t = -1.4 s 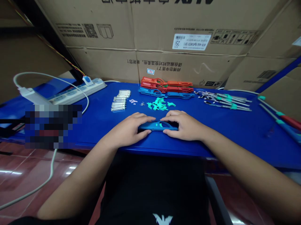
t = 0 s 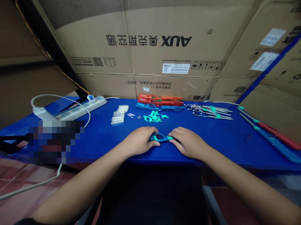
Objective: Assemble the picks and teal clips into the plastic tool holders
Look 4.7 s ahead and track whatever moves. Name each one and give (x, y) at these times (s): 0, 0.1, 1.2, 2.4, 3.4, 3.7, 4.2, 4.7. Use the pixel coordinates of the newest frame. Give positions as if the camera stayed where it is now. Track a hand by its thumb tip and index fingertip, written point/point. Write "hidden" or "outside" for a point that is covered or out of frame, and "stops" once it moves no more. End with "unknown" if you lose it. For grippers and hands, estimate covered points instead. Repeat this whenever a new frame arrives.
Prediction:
blue long-neck lighter with teal collar: (165, 139) (164, 143) (153, 95) hidden (157, 137) stops
left hand: (159, 143)/(158, 136) (161, 138)/(157, 138) (150, 89)/(156, 95) (119, 92)/(120, 97) (134, 119)/(136, 120) (151, 116)/(153, 117) (169, 123)/(168, 122) (166, 142)/(168, 134)
right hand: (170, 141)/(168, 139) (170, 143)/(166, 142) (153, 115)/(157, 121) unknown

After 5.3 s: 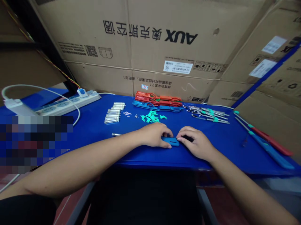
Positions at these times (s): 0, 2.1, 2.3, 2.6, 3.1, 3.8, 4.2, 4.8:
blue long-neck lighter with teal collar: (156, 140) (154, 139) (153, 139) (153, 138) (153, 138) (148, 138) stops
small screwdriver with red and clear handle: (245, 141) (235, 128) (208, 131) (182, 128) (179, 130) (180, 132) (175, 133) (174, 136)
left hand: (170, 149)/(173, 139) (171, 149)/(176, 139) (171, 148)/(176, 139) (171, 149)/(176, 139) (171, 149)/(176, 139) (179, 145)/(179, 143) (179, 144)/(181, 144) (179, 144)/(179, 145)
right hand: (179, 137)/(177, 140) (230, 128)/(228, 126) (216, 128)/(205, 128) (195, 125)/(183, 128) (192, 127)/(181, 129) (172, 124)/(188, 127) (165, 129)/(174, 128) (175, 125)/(183, 128)

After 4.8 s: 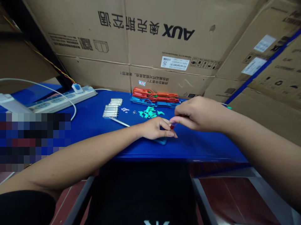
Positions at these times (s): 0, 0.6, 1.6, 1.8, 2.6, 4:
left hand: (176, 137)/(176, 138) (176, 138)/(178, 138) (176, 135)/(178, 139) (169, 137)/(179, 137) (167, 130)/(174, 132) (173, 137)/(173, 140)
right hand: (173, 119)/(179, 122) (174, 120)/(179, 123) (170, 121)/(182, 122) (171, 123)/(179, 125) (169, 124)/(176, 122) (173, 122)/(179, 124)

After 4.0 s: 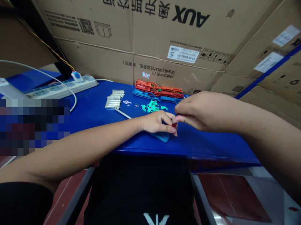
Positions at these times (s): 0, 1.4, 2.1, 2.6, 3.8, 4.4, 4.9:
blue long-neck lighter with teal collar: (148, 129) (147, 129) (148, 129) (148, 129) (143, 129) (157, 113) (202, 108)
small screwdriver with red and clear handle: (174, 124) (174, 126) (174, 125) (173, 127) (191, 128) stops
left hand: (178, 133)/(177, 136) (177, 136)/(178, 141) (177, 136)/(176, 141) (177, 137)/(175, 141) (153, 139)/(154, 130) (168, 124)/(170, 115) (168, 106)/(166, 109)
right hand: (179, 118)/(185, 120) (183, 121)/(184, 124) (182, 122)/(178, 124) (172, 121)/(183, 122) (195, 128)/(193, 130) (173, 130)/(169, 118) (205, 123)/(199, 118)

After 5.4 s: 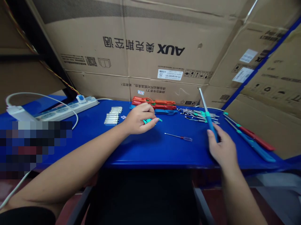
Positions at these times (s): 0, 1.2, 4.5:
blue plastic handle half-shell: hidden (146, 109) (148, 143)
metal tube with teal collar and wires: hidden (207, 123) (181, 148)
left hand: (158, 120)/(156, 122) (134, 110)/(135, 109) (155, 141)/(156, 143)

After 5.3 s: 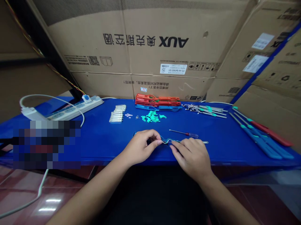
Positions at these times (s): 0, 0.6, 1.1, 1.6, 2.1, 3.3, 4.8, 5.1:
blue plastic handle half-shell: (149, 137) (149, 137) (149, 137) (144, 133) (144, 141) (151, 140) (155, 139) (155, 139)
metal tube with teal collar and wires: (184, 142) (186, 146) (181, 143) (171, 139) (169, 141) (180, 146) (178, 143) (177, 144)
left hand: (161, 141)/(160, 143) (161, 144)/(161, 144) (157, 140)/(157, 140) (144, 138)/(144, 127) (148, 145)/(152, 139) (148, 146)/(159, 142) (157, 145)/(160, 144) (157, 145)/(161, 144)
right hand: (174, 146)/(173, 144) (173, 154)/(173, 157) (165, 141)/(159, 139) (160, 137)/(154, 135) (159, 139)/(153, 140) (167, 147)/(164, 144) (169, 145)/(166, 145) (169, 144)/(167, 145)

